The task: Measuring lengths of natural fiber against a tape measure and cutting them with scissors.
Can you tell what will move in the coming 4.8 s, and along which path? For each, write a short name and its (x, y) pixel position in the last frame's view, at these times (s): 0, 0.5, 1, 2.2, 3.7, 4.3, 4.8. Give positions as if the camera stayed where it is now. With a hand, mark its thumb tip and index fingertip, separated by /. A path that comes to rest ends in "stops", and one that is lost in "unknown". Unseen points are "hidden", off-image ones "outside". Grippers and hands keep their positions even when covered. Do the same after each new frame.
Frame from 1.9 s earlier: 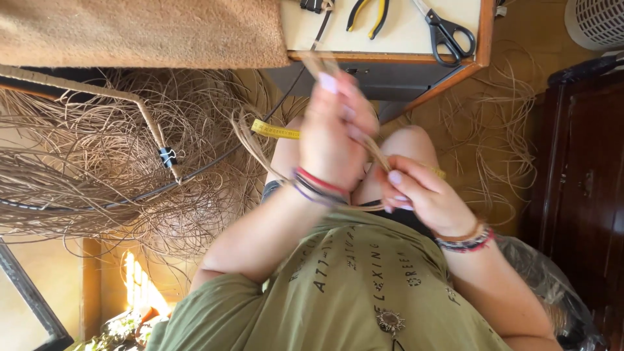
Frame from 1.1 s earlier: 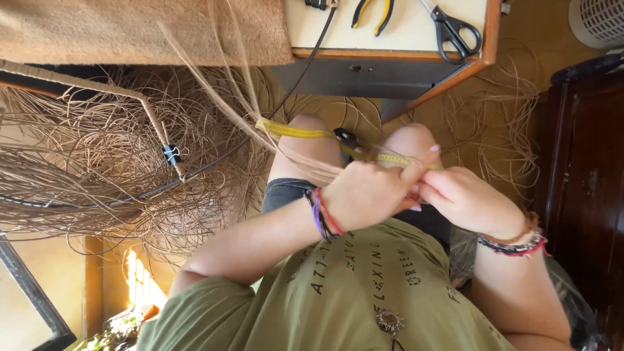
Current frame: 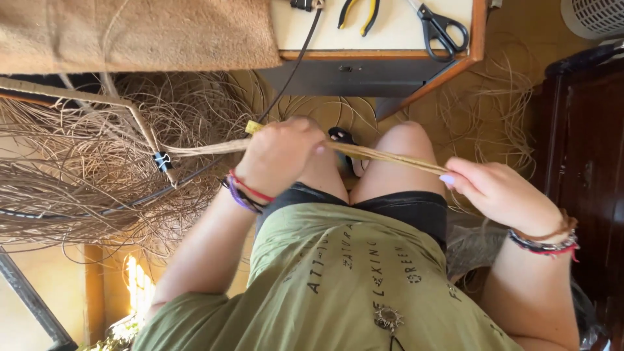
bunch of tan fiber cord: (351, 149) (394, 150) (387, 156) (341, 131) (372, 111) (372, 112) (391, 130)
black-handled scissors: (432, 22) (432, 22) (432, 22) (432, 22) (425, 25) (451, 159) (428, 148)
left hand: (325, 151)/(327, 134) (397, 161)/(398, 161) (355, 79)/(373, 93) (296, 118)/(298, 105) (370, 121)/(370, 118) (369, 122)/(366, 122) (383, 141)/(394, 145)
right hand: (447, 182)/(449, 183) (431, 145)/(426, 144) (395, 181)/(384, 189) (449, 177)/(451, 187) (443, 56)/(442, 21) (456, 191)/(429, 174) (420, 174)/(409, 170)

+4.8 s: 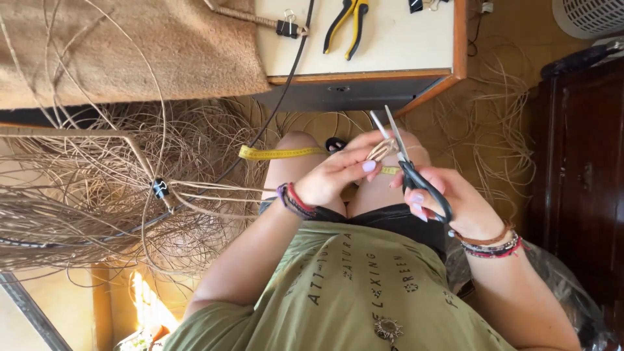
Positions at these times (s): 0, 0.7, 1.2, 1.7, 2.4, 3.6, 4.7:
bunch of tan fiber cord: (377, 152) (360, 137) (358, 131) (360, 133) (393, 159) (393, 168) (418, 188)
black-handled scissors: (411, 174) (388, 155) (414, 62) (401, 41) stops
left hand: (370, 164)/(382, 166) (358, 150)/(382, 129) (354, 143)/(376, 124) (357, 149)/(358, 171) (400, 172)/(390, 127) (393, 156)/(393, 148) (410, 201)/(415, 195)
right hand: (410, 193)/(399, 189) (395, 169)/(378, 172) (427, 82)/(438, 60) (398, 141)/(385, 133) (421, 157)/(424, 152) (394, 186)/(370, 186) (448, 211)/(438, 209)

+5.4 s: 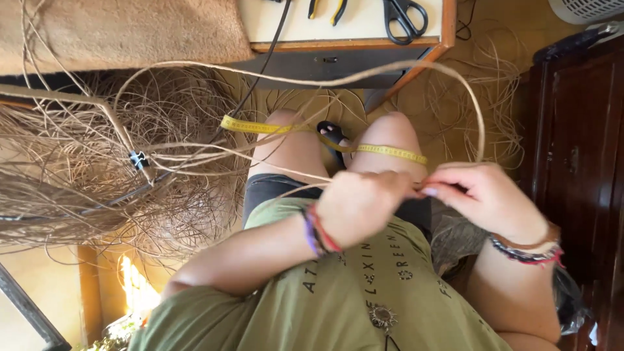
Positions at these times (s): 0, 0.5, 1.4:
bunch of tan fiber cord: (416, 186) (401, 189) (401, 174)
left hand: (401, 186)/(400, 176) (395, 203)/(387, 167) (371, 180)/(372, 174)
right hand: (436, 194)/(425, 194) (428, 194)/(420, 194) (435, 181)/(428, 177)

